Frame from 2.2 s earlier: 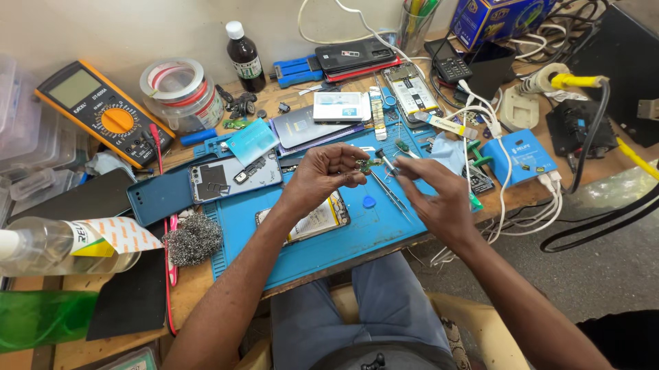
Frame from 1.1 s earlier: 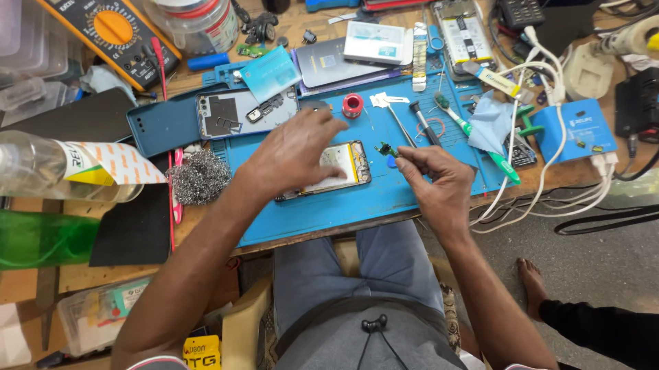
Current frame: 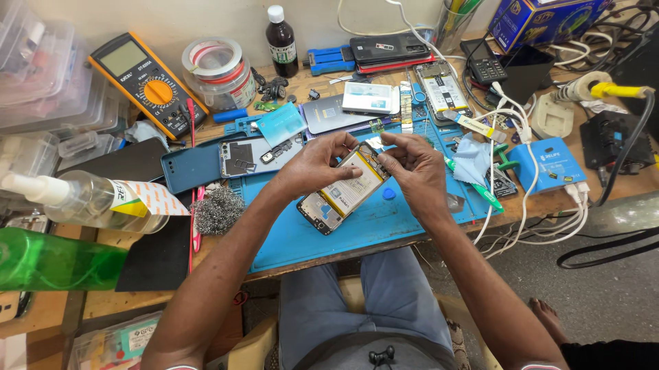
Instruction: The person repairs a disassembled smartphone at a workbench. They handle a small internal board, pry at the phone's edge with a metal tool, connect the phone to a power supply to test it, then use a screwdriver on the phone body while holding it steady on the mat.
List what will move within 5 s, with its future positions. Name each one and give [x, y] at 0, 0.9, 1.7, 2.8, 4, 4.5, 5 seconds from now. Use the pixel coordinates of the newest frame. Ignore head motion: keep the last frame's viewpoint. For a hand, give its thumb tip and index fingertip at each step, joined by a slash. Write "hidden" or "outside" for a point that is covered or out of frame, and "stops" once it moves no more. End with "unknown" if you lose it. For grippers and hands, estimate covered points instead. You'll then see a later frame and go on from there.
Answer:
small green circuit board: [379, 150] [335, 165] [365, 181] [369, 185] [384, 177] [397, 173] [393, 169]
opened smartphone with exposed battery: [345, 188] [324, 214] [338, 212] stops
left hand: [361, 174]/[358, 151] [340, 174]/[341, 161] [350, 183]/[350, 168] stops
right hand: [380, 158]/[382, 136] [335, 197]/[333, 175] [375, 195]/[374, 177] [377, 183]/[375, 175] [392, 173]/[391, 168] [401, 182]/[395, 169] [394, 175]/[391, 154]

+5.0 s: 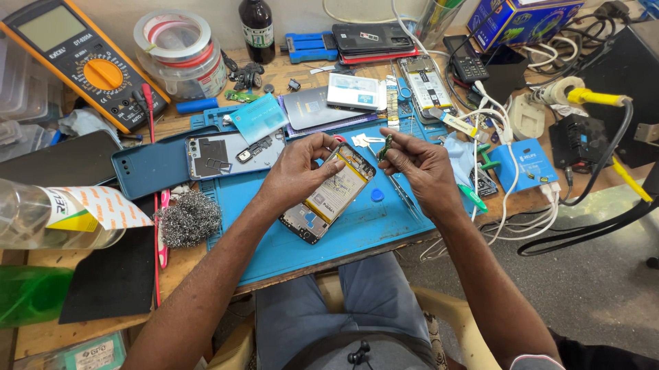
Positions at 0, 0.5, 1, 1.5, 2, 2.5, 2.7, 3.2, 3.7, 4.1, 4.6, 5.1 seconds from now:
small green circuit board: [385, 147] [375, 154] [363, 161] [365, 161] [362, 162] [362, 162] [357, 166] [333, 158] [353, 154] [350, 154] stops
opened smartphone with exposed battery: [328, 192] [330, 193] [330, 194] [330, 194] [329, 193] [328, 193] [324, 197] [313, 169] [324, 186] stops
left hand: [343, 163]/[341, 150] [345, 164]/[343, 150] [346, 164]/[344, 151] [346, 165]/[344, 151] [345, 165]/[341, 152] [343, 163]/[340, 151] [340, 165]/[339, 143] [325, 146]/[320, 131] [342, 155]/[340, 142] [336, 157]/[331, 145] [333, 152]/[332, 141] [331, 153]/[329, 141]
right hand: [387, 153]/[383, 132] [382, 161]/[379, 151] [371, 165]/[369, 158] [374, 164]/[370, 161] [372, 164]/[372, 159] [370, 164]/[372, 159] [367, 161]/[366, 160] [339, 158]/[340, 151] [362, 156]/[362, 151] [359, 156]/[360, 151] [361, 151]/[355, 142] [361, 154]/[355, 144]

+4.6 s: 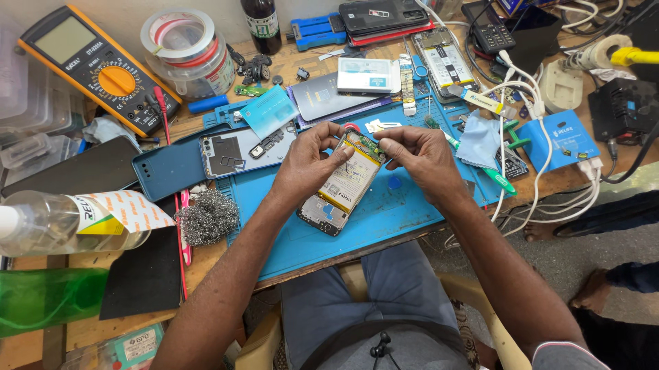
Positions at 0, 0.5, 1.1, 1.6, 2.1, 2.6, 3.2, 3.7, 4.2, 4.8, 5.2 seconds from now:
small green circuit board: [370, 145] [369, 147] [366, 150] [368, 151] [369, 151] [369, 151] [370, 150] [354, 150] stops
left hand: [353, 149]/[351, 136] [351, 149]/[347, 136] [353, 152]/[349, 138] [351, 153]/[349, 140] [354, 154]/[350, 139] [352, 152]/[350, 140] [354, 153]/[349, 139] [347, 143]/[344, 144] [349, 140]/[345, 142] [338, 131]/[345, 144] [337, 130]/[343, 146]
right hand: [383, 145]/[375, 136] [382, 148]/[376, 137] [372, 158]/[367, 144] [376, 152]/[368, 140] [374, 157]/[366, 141] [375, 150]/[369, 141] [374, 148]/[368, 148] [358, 145]/[351, 142] [363, 151]/[352, 140] [368, 159]/[356, 141] [355, 169]/[360, 133]

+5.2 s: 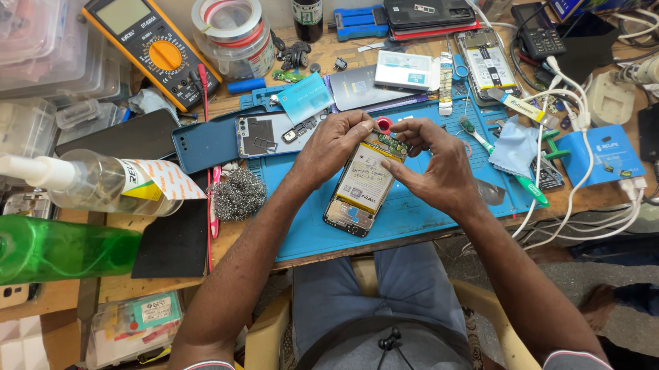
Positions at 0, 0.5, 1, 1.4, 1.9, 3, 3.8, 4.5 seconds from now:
small green circuit board: [390, 143] [393, 146] [394, 149] [393, 146] [394, 147] [389, 144] [390, 144] [411, 122]
opened smartphone with exposed battery: [364, 185] [365, 184] [365, 186] [364, 186] [365, 185] [365, 186] [380, 150] [376, 155]
left hand: [371, 123]/[374, 140] [381, 155]/[384, 135] [385, 146]/[381, 138] [384, 156]/[382, 139] [388, 153]/[385, 140] [389, 142]/[383, 140] [391, 150]/[389, 134] [381, 147]/[386, 128]
right hand: [384, 163]/[394, 128] [400, 162]/[398, 139] [403, 160]/[397, 139] [401, 160]/[396, 138] [402, 162]/[397, 132] [399, 148]/[393, 143] [405, 154]/[409, 140] [421, 125]/[414, 124]

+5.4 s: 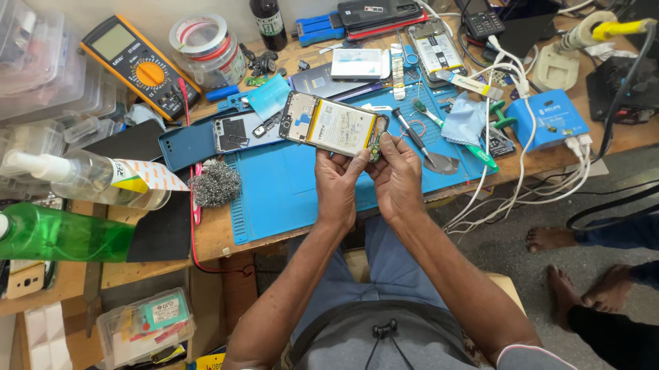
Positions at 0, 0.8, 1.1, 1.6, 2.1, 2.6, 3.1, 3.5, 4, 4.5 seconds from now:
small green circuit board: [375, 147] [356, 149] [357, 145] [347, 157] [342, 158] [344, 163] stops
opened smartphone with exposed battery: [333, 125] [318, 127] [317, 125] [311, 130] stops
metal tweezers: [405, 137] [405, 137] [405, 137] [405, 137] [420, 119] [387, 141] [384, 142] stops
left hand: [365, 154]/[347, 134] [351, 156]/[323, 130] [352, 156]/[322, 128] [343, 167]/[314, 132] [335, 170]/[306, 135] [337, 171]/[308, 134] [338, 171]/[309, 136] [337, 172]/[308, 135] [335, 173]/[308, 135] [332, 173]/[306, 136]
right hand: [389, 134]/[378, 134] [394, 171]/[394, 156] [435, 213]/[434, 200] [419, 174]/[419, 161] [425, 138]/[428, 110] [376, 145]/[374, 143] [372, 148]/[371, 144] [370, 148]/[371, 144] [369, 149]/[369, 146] [367, 153]/[368, 149]

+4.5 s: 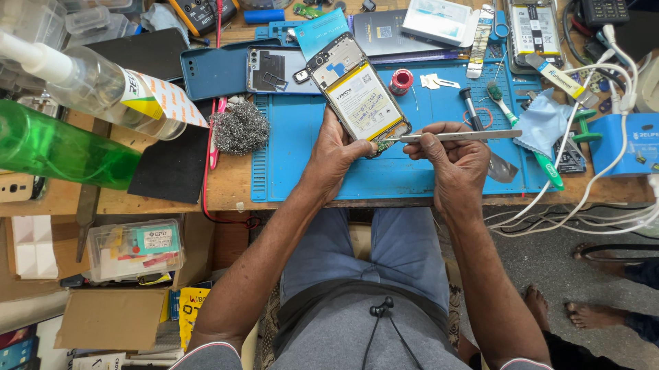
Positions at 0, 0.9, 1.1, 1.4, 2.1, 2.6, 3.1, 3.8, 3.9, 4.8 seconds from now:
metal tweezers: [455, 137] [455, 137] [455, 135] [456, 133] [464, 131] stops
right hand: [424, 137]/[425, 132] [424, 137]/[423, 132] [424, 135]/[424, 131] [424, 134]/[424, 130] [428, 133]/[428, 128] [431, 131]/[431, 127] [438, 131]/[437, 130] [434, 133]/[434, 128] stops

